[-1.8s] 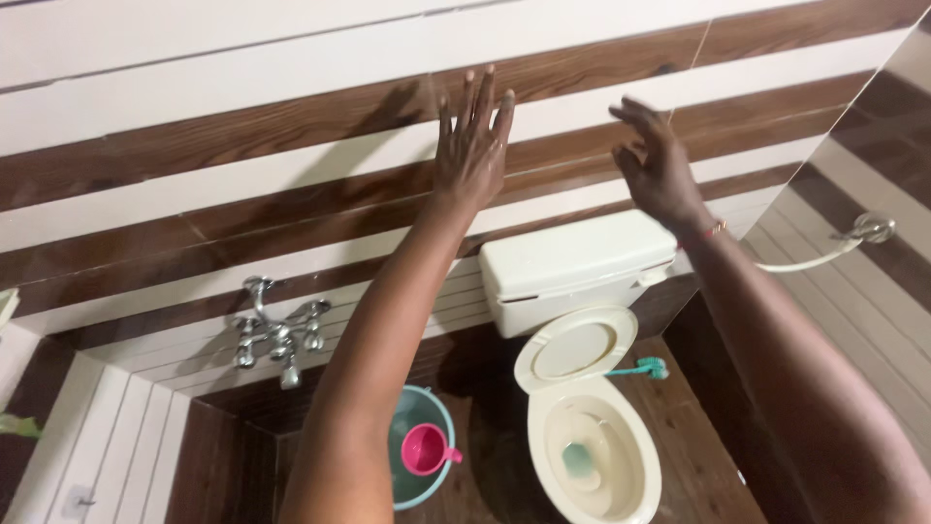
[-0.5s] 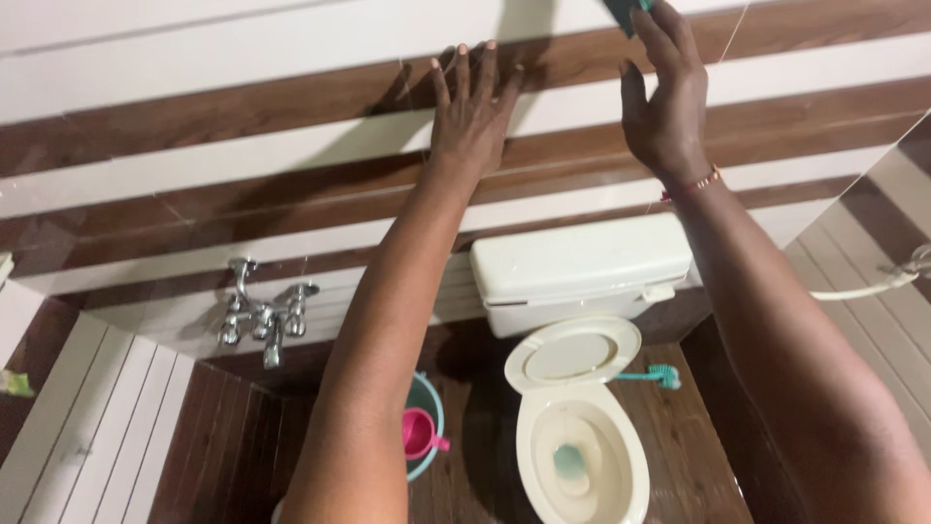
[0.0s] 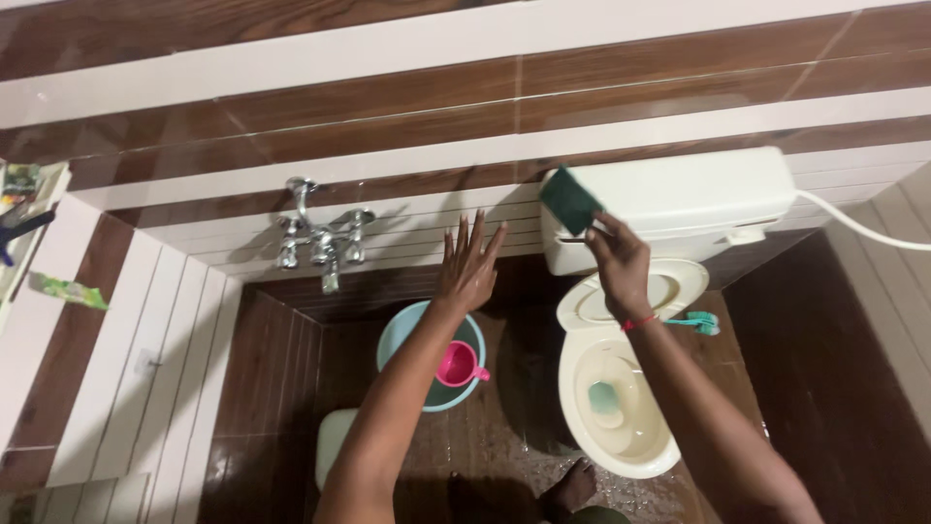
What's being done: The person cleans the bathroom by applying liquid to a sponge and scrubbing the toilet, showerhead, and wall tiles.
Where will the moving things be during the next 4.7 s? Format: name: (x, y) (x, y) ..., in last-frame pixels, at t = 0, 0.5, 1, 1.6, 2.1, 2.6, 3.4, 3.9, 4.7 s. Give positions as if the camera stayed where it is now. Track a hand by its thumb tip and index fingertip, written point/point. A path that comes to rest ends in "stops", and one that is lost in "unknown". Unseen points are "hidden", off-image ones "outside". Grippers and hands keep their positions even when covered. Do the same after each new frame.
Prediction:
green scouring sponge: (570, 201) (480, 302) (491, 335) (504, 351) (527, 364) (543, 387) (588, 350) (669, 311) (794, 271)
pink plastic mug: (457, 364) (457, 364) (457, 364) (457, 364) (446, 347) (446, 343) (503, 337) (626, 316) (618, 173)
left hand: (492, 274)/(502, 222) (411, 357)/(414, 317) (420, 391)/(424, 366) (446, 374)/(446, 357) (449, 362)/(441, 357) (451, 358)/(449, 349) (490, 374)/(481, 342) (628, 360)/(623, 291) (622, 205)/(599, 185)
right hand: (589, 234)/(595, 214) (494, 307)/(505, 297) (490, 346)/(495, 337) (503, 361)/(504, 344) (528, 373)/(528, 358) (542, 400)/(543, 381) (586, 352)/(590, 341) (670, 293)/(654, 292) (791, 259)/(772, 271)

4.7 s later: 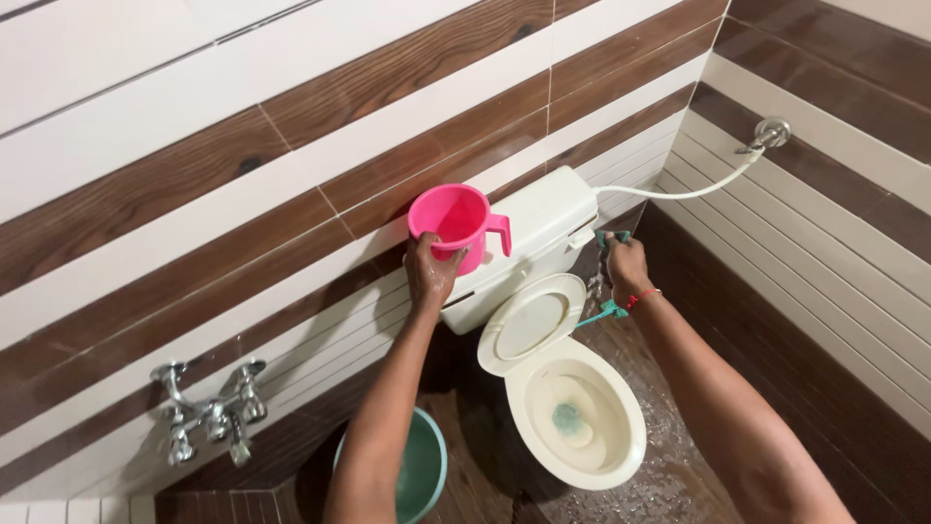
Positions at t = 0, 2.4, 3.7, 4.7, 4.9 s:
green scouring sponge: (614, 240) (644, 207) (560, 228) (576, 255) (574, 253)
pink plastic mug: (451, 226) (485, 165) stops
green cleaner bottle: hidden hidden (547, 296) (538, 310) (538, 313)
right hand: (607, 233)/(601, 247) (647, 210)/(648, 195) (573, 245)/(563, 242) (577, 230)/(592, 257) (582, 231)/(593, 255)

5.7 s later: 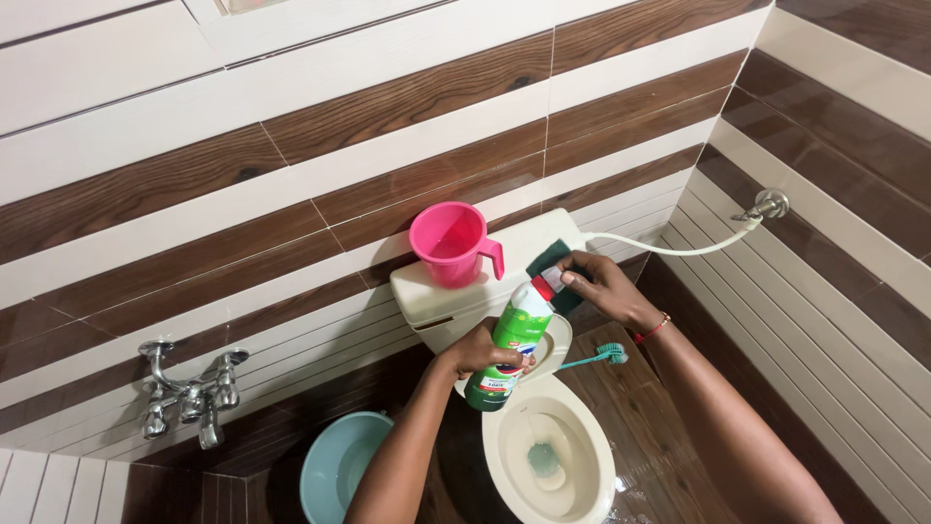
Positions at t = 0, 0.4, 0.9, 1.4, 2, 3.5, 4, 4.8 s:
green scouring sponge: (554, 272) (564, 286) (574, 244) (545, 234) (580, 243) (625, 301) (636, 295) (671, 293)
green cleaner bottle: (514, 342) (517, 344) (504, 349) (490, 374) (486, 362) (588, 325) (560, 271) (391, 50)
small translucent bottle cap: (554, 277) (558, 278) (568, 253) (561, 255) (551, 257) stops
left hand: (524, 365)/(529, 353) (526, 367)/(532, 354) (517, 372)/(523, 358) (506, 393)/(506, 370) (505, 376)/(494, 346) (569, 351)/(560, 315) (572, 280)/(549, 257) unknown
right hand: (558, 279)/(556, 278) (558, 280)/(558, 285) (564, 270)/(569, 249) (548, 263)/(548, 251) (585, 251)/(590, 219) (637, 299)/(629, 301) (650, 299)/(645, 295) (686, 297)/(680, 288)

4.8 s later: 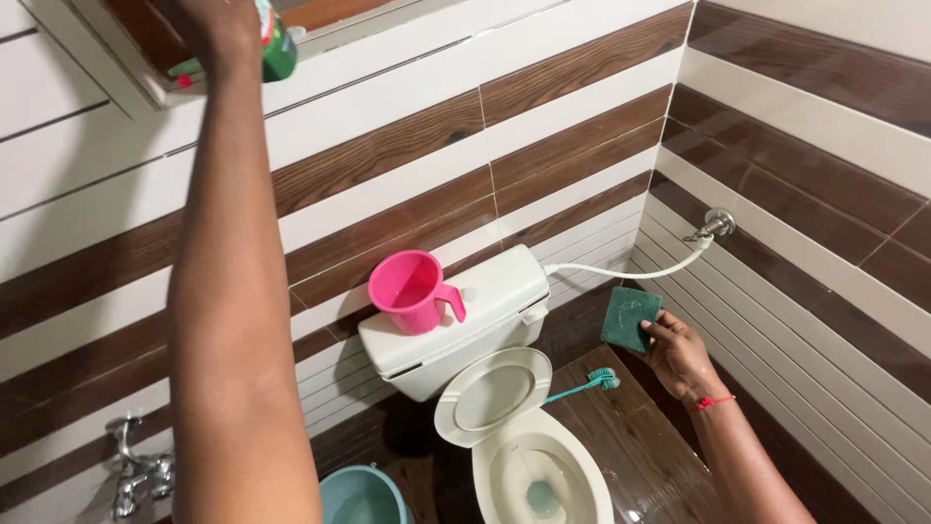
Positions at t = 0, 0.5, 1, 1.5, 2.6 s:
green scouring sponge: (631, 319) (632, 324) (626, 318) (618, 316) (523, 290)
green cleaner bottle: (355, 126) (273, 35) hidden hidden (341, 46)
right hand: (645, 321)/(638, 314) (646, 327)/(639, 321) (641, 325)/(636, 316) (633, 322)/(629, 313) (540, 291)/(531, 283)

